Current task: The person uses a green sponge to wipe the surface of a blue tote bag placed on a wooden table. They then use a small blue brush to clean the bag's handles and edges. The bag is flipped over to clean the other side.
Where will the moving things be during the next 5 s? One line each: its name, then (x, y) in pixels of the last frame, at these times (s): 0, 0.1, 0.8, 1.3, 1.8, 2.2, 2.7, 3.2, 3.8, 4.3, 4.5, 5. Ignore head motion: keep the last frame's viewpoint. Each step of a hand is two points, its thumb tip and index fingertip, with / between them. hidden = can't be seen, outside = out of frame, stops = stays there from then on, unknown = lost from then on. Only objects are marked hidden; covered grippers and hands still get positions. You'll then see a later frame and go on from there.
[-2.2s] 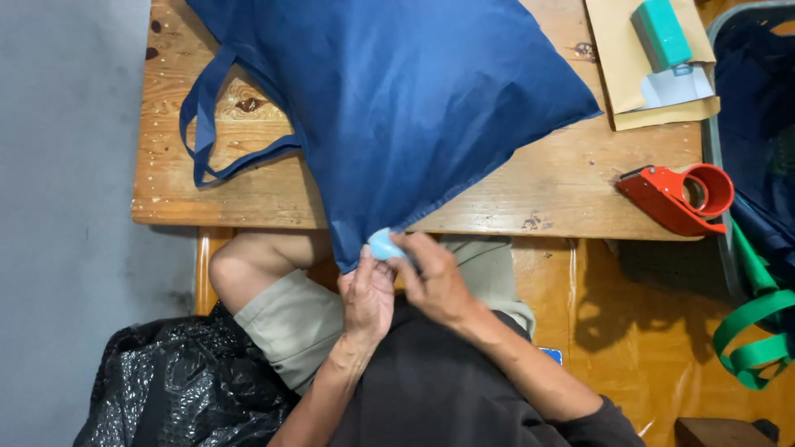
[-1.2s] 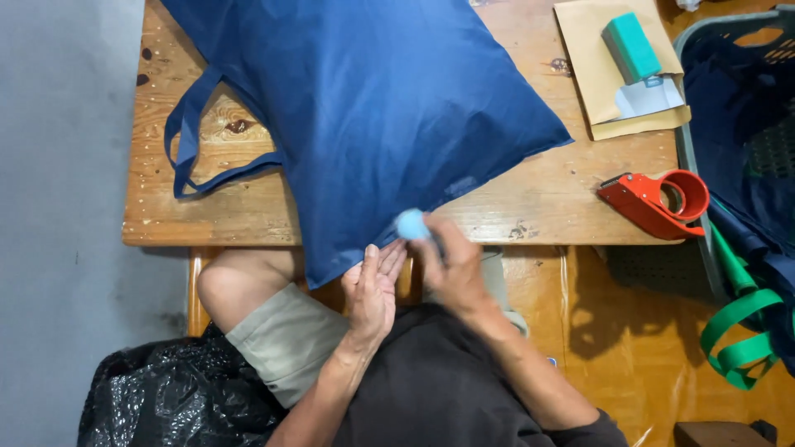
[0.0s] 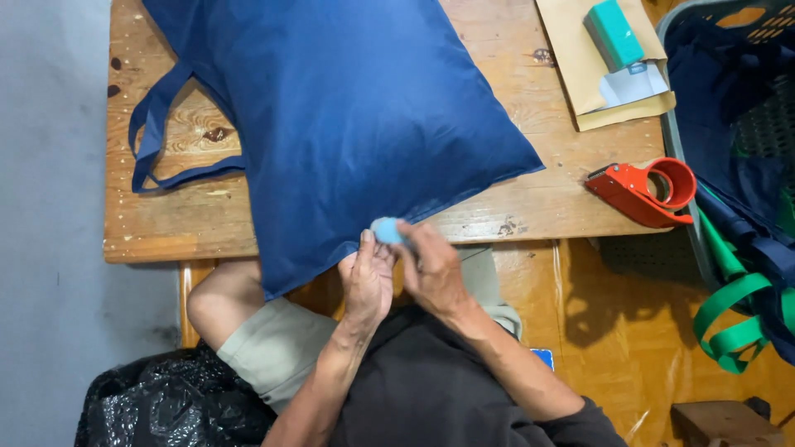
blue tote bag with pillow inside: (338, 106) (337, 107) (337, 98) (343, 99) (339, 101) (341, 98) (335, 92) (335, 89) (360, 92) (389, 67) (393, 77) (400, 95)
small light blue brush: (395, 236) (451, 209) (463, 200) (514, 200) (517, 197) (551, 195) (530, 193) (556, 192) (569, 189) (411, 217) (426, 224) (390, 282)
left hand: (368, 231)/(382, 225) (369, 228)/(382, 222) (404, 211)/(418, 202) (415, 200)/(436, 207) (442, 194)/(451, 195) (457, 190)/(469, 188) (491, 178)/(500, 178) (456, 219)/(464, 233) (254, 228)/(248, 211) (280, 91)/(266, 93) (308, 195)/(300, 193) (371, 284)/(373, 285)
right hand: (393, 246)/(397, 229) (447, 218)/(453, 203) (461, 206)/(470, 192) (512, 208)/(526, 193) (515, 204)/(526, 188) (548, 199)/(562, 185) (528, 199)/(538, 185) (555, 199)/(569, 185) (534, 189)/(555, 176) (385, 219)/(409, 210) (400, 238)/(420, 214) (388, 290)/(386, 273)

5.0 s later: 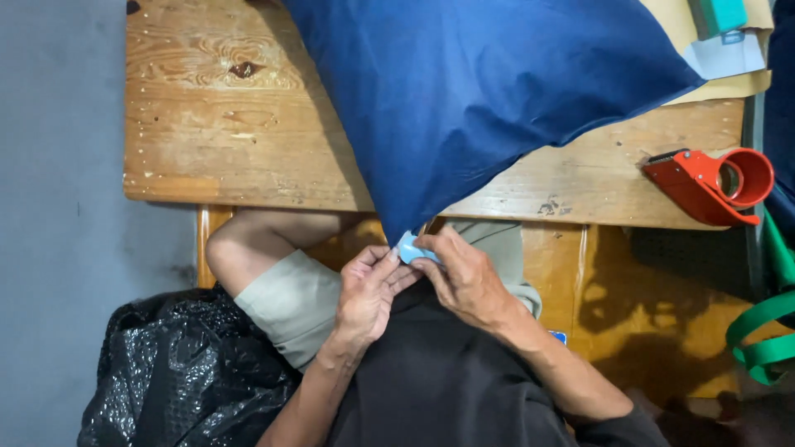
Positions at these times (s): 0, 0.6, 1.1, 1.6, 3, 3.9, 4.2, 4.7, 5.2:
blue tote bag with pillow inside: (453, 43) (453, 49) (452, 49) (448, 51) (440, 58) (438, 62) (436, 62) (436, 63) (429, 61)
small light blue brush: (419, 253) (463, 225) (443, 233) (551, 192) (451, 211) (491, 207) (548, 185) (588, 191) (593, 188)
left hand: (397, 252)/(398, 253) (408, 264)/(392, 253) (405, 262)/(389, 254) (381, 255)/(374, 250) (418, 208)/(425, 204) (460, 198)/(470, 194) (467, 202)/(479, 186) (462, 197)/(483, 194) (498, 183)/(515, 187)
right hand: (416, 261)/(415, 244) (455, 230)/(459, 214) (437, 239)/(442, 221) (551, 194)/(561, 181) (450, 221)/(456, 201) (488, 216)/(498, 198) (540, 189)/(555, 173) (583, 198)/(599, 184) (586, 193)/(604, 179)

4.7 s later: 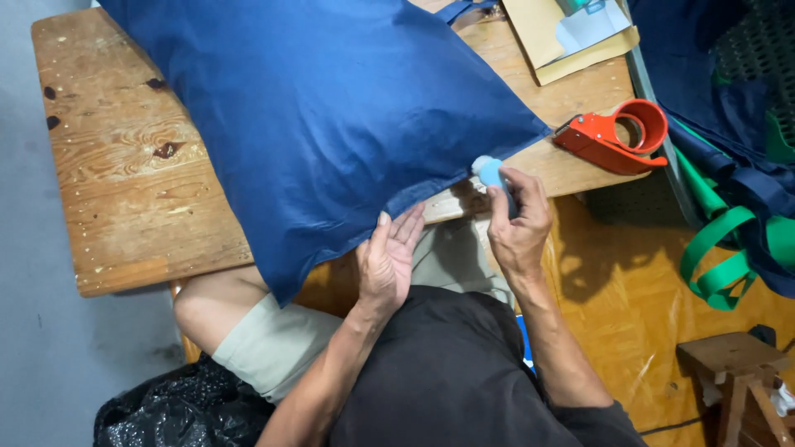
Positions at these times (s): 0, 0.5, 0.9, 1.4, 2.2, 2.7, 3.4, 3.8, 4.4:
blue tote bag with pillow inside: (320, 103) (316, 102) (311, 97) (316, 87) (315, 82) (312, 82) (314, 80) (314, 80) (328, 80)
small light blue brush: (494, 179) (500, 174) (496, 168) (508, 162) (539, 140) (512, 165) (426, 188) (394, 208) (488, 156)
left hand: (386, 214)/(406, 205) (418, 192)/(437, 190) (417, 193)/(436, 195) (453, 167)/(470, 172) (488, 146)/(505, 144) (486, 154)/(500, 151) (442, 215)/(434, 214) (278, 214)/(226, 206) (318, 201)/(259, 192)
right hand: (493, 186)/(501, 170) (497, 180)/(506, 164) (493, 173)/(502, 158) (508, 166)/(516, 153) (536, 144)/(546, 128) (512, 167)/(517, 150) (429, 200)/(432, 177) (380, 224)/(386, 192) (478, 126)/(479, 139)

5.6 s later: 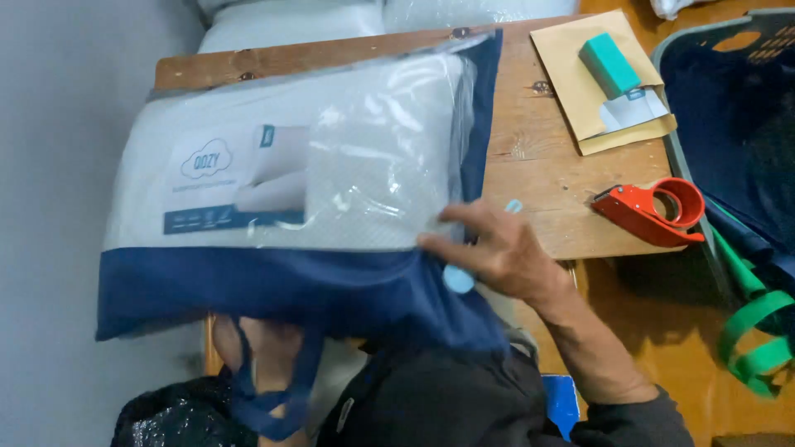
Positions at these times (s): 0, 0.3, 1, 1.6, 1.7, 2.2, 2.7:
blue tote bag with pillow inside: (298, 205) (319, 184) (338, 161) (381, 139) (380, 139) (386, 137) (383, 118)
small light blue brush: (478, 252) (604, 206) (547, 118) (595, 104) stops
left hand: (282, 257)/(320, 241) (339, 287)/(332, 279) (238, 309)/(250, 287) (435, 258)/(431, 243) (457, 266)/(458, 263) (346, 229)/(285, 180) (349, 199)/(291, 157)
right hand: (441, 242)/(425, 240) (598, 200)/(603, 170) (520, 127)/(544, 111) (513, 110)/(520, 86) (439, 158)/(451, 107) (426, 204)/(463, 145) (420, 177)/(461, 124)

